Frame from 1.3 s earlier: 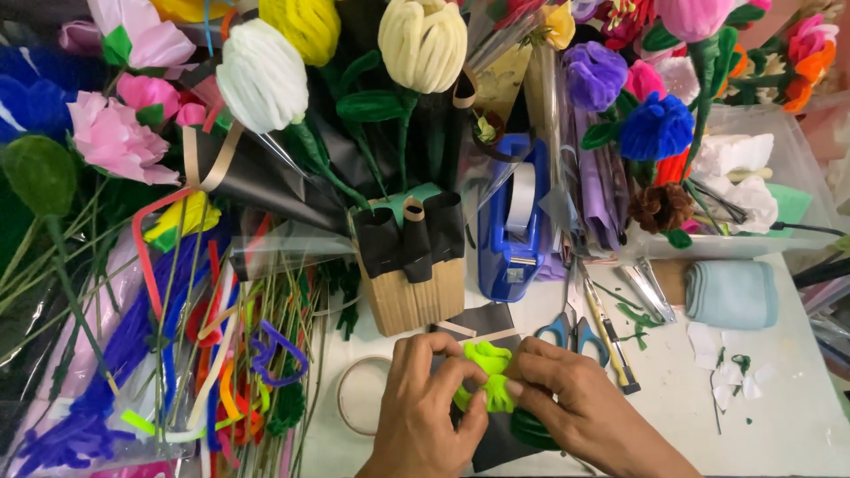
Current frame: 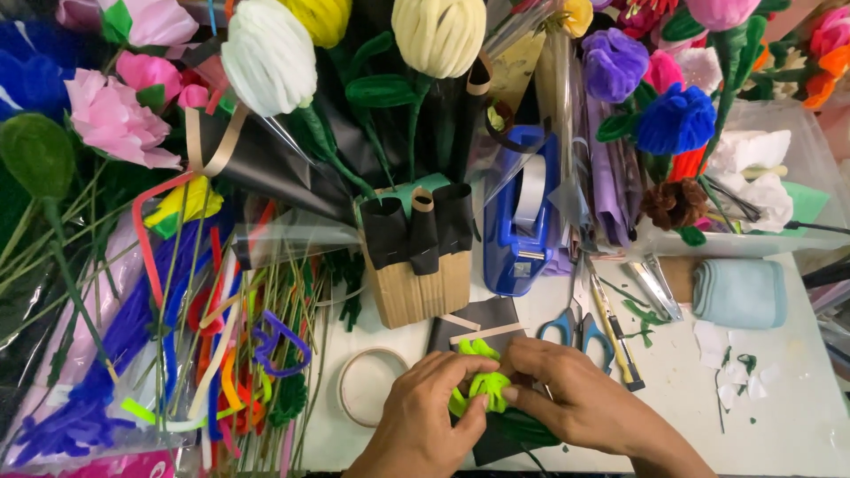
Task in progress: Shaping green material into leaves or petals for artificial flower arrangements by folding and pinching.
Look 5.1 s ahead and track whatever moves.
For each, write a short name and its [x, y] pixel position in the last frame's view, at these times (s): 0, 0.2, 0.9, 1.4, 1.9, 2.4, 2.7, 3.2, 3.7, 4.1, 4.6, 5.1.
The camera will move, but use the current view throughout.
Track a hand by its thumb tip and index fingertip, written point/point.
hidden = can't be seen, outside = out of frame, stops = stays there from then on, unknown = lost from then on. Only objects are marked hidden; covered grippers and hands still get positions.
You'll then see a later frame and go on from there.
lime green pipe-cleaner flower with dark green stem and leaf: [483, 382] [483, 383] [482, 367] [483, 366] [483, 379] [471, 350] [473, 355] [483, 339] [474, 329] [467, 324] [465, 323] [463, 315]
left hand: [484, 396]/[495, 364] [482, 397]/[491, 363] [475, 379]/[482, 371] [479, 387]/[485, 366] [487, 389]/[490, 360] [464, 360]/[468, 342] [463, 364]/[465, 352] [479, 375]/[456, 290] [491, 357]/[473, 297] [476, 351]/[475, 299] [464, 346]/[474, 300] [466, 337]/[458, 303]
right hand: [498, 384]/[514, 394] [499, 385]/[513, 395] [496, 379]/[501, 375] [499, 374]/[502, 379] [505, 380]/[494, 386] [534, 391]/[535, 419] [535, 379]/[524, 394] [529, 367]/[515, 362] [504, 370]/[493, 378] [496, 369]/[488, 374] [496, 367]/[487, 374] [494, 360]/[483, 358]

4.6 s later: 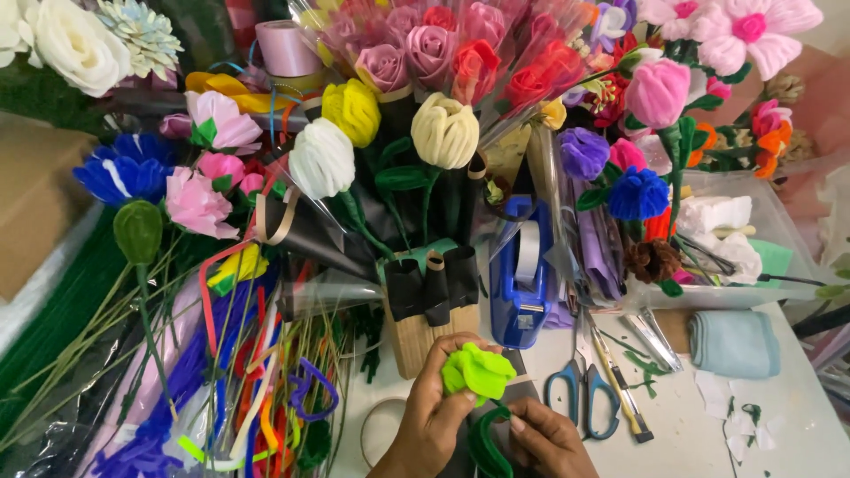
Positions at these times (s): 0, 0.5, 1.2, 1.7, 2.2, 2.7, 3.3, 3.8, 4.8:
lime green pipe-cleaner flower with dark green stem and leaf: [477, 372] [474, 364] [476, 402] [469, 383] [473, 368] [473, 375] [475, 379] stops
left hand: [476, 388]/[483, 347] [477, 378]/[469, 349] [470, 400]/[474, 395] [468, 384]/[469, 386] [487, 366]/[480, 367] [481, 365]/[476, 377] [483, 367]/[472, 386] [481, 366]/[472, 386] [494, 377]/[480, 396]
right hand: [509, 418]/[500, 425] [506, 411]/[496, 410] [487, 413]/[480, 364] [502, 392]/[495, 394] [493, 388]/[499, 398] [496, 401]/[497, 405] [501, 407]/[500, 409] [498, 419]/[497, 410] [503, 392]/[507, 402]

